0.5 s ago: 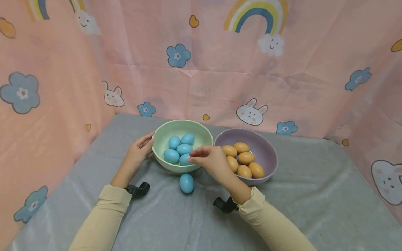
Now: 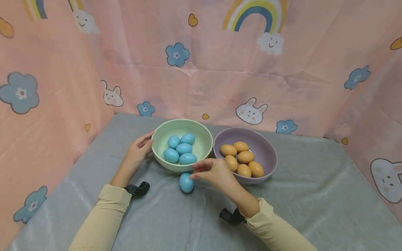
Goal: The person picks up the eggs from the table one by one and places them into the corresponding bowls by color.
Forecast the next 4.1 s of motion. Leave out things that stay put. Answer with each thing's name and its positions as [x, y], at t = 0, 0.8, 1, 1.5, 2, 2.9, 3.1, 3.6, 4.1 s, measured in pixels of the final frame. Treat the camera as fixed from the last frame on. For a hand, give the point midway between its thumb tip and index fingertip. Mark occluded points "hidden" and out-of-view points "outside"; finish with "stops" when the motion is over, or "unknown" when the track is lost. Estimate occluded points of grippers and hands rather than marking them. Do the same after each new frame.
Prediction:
blue egg: [187, 183] [186, 182] [185, 183] [184, 183] [184, 182] [195, 141] [195, 142] [193, 146] [193, 147]
right hand: [197, 172] [195, 180] [193, 181] [191, 181] [192, 178] [200, 140] [200, 141] [199, 149] [199, 143]

